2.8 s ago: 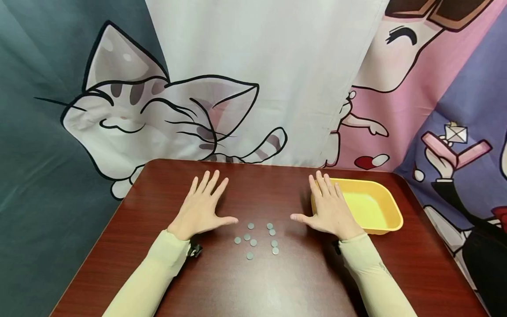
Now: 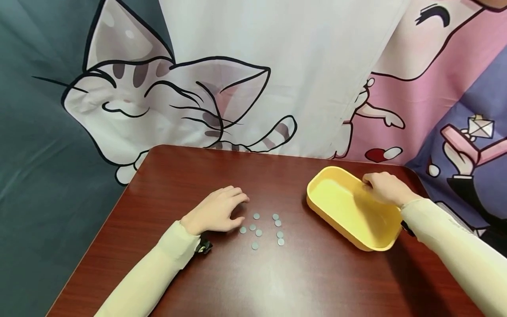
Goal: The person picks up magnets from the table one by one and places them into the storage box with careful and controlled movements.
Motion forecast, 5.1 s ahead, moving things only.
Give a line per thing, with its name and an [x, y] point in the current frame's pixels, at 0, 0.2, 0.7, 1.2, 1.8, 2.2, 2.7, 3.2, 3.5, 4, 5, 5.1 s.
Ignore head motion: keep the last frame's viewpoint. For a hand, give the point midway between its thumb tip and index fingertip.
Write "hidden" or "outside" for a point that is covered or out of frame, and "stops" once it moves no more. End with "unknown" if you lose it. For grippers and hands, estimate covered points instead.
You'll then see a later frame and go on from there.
yellow plastic storage box: [354, 209] [350, 213] [325, 215] [316, 216] [311, 216] [313, 219] stops
small grey disc magnet: [280, 234] [280, 234] [280, 234] [276, 234] [272, 234] [269, 233] hidden hidden hidden [293, 199] hidden hidden
small grey disc magnet: [281, 242] [281, 242] [281, 242] [279, 241] [270, 240] stops
left hand: [244, 211] [253, 211] [272, 223] [279, 240] [267, 237] [263, 237] [261, 235] [264, 225] [273, 210] [293, 198] [301, 201] [301, 201]
right hand: [366, 190] [365, 198] [347, 208] [335, 206] [328, 206] [330, 211] stops

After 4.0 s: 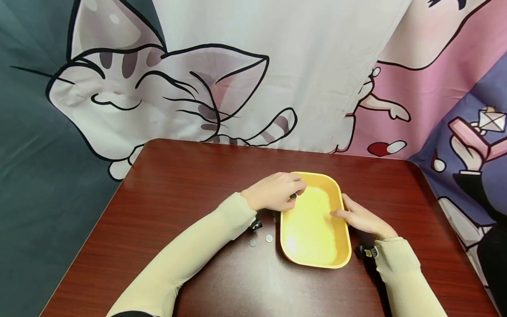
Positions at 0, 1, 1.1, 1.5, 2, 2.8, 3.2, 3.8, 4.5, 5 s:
left hand: [293, 195] [301, 198] [301, 198] [300, 198] [300, 199] [299, 202] [300, 202] [278, 197] [265, 206] [262, 211]

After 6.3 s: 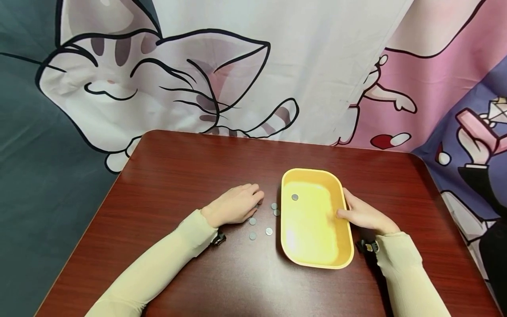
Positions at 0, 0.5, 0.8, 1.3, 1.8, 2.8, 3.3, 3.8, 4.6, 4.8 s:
left hand: [256, 205] [256, 201] [257, 199] [266, 195] [285, 193] [301, 206] [301, 213] [302, 215] stops

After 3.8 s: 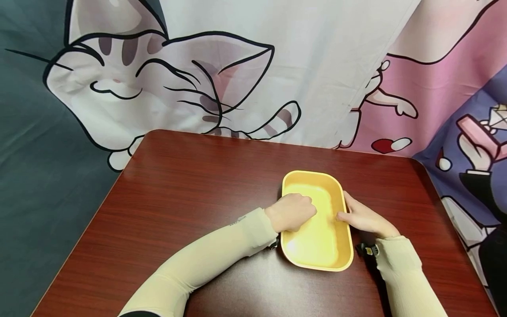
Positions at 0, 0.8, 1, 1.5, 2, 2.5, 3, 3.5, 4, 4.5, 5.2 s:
left hand: [302, 217] [303, 217] [306, 216] [308, 220] [310, 217] [286, 210] [262, 212] [251, 218] [242, 220] stops

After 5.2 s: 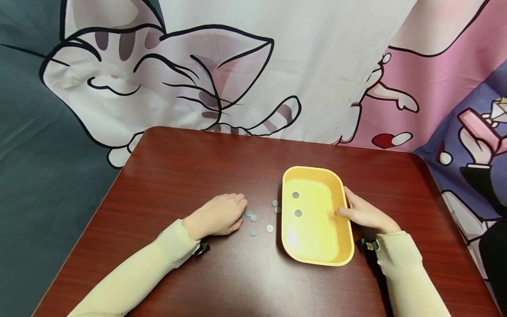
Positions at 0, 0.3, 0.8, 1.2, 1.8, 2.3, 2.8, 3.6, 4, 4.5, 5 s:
left hand: [240, 216] [239, 215] [246, 212] [264, 209] [293, 217] [299, 222] [298, 224] [299, 224] [298, 224] [298, 225] [302, 223]

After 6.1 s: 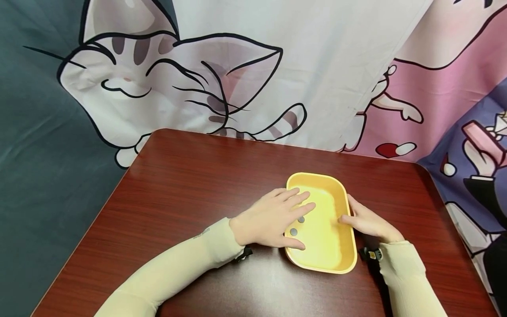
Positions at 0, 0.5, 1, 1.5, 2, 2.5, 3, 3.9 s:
left hand: [309, 227] [292, 222] [274, 223] [262, 220] [254, 220] [251, 219] [251, 218] [248, 216]

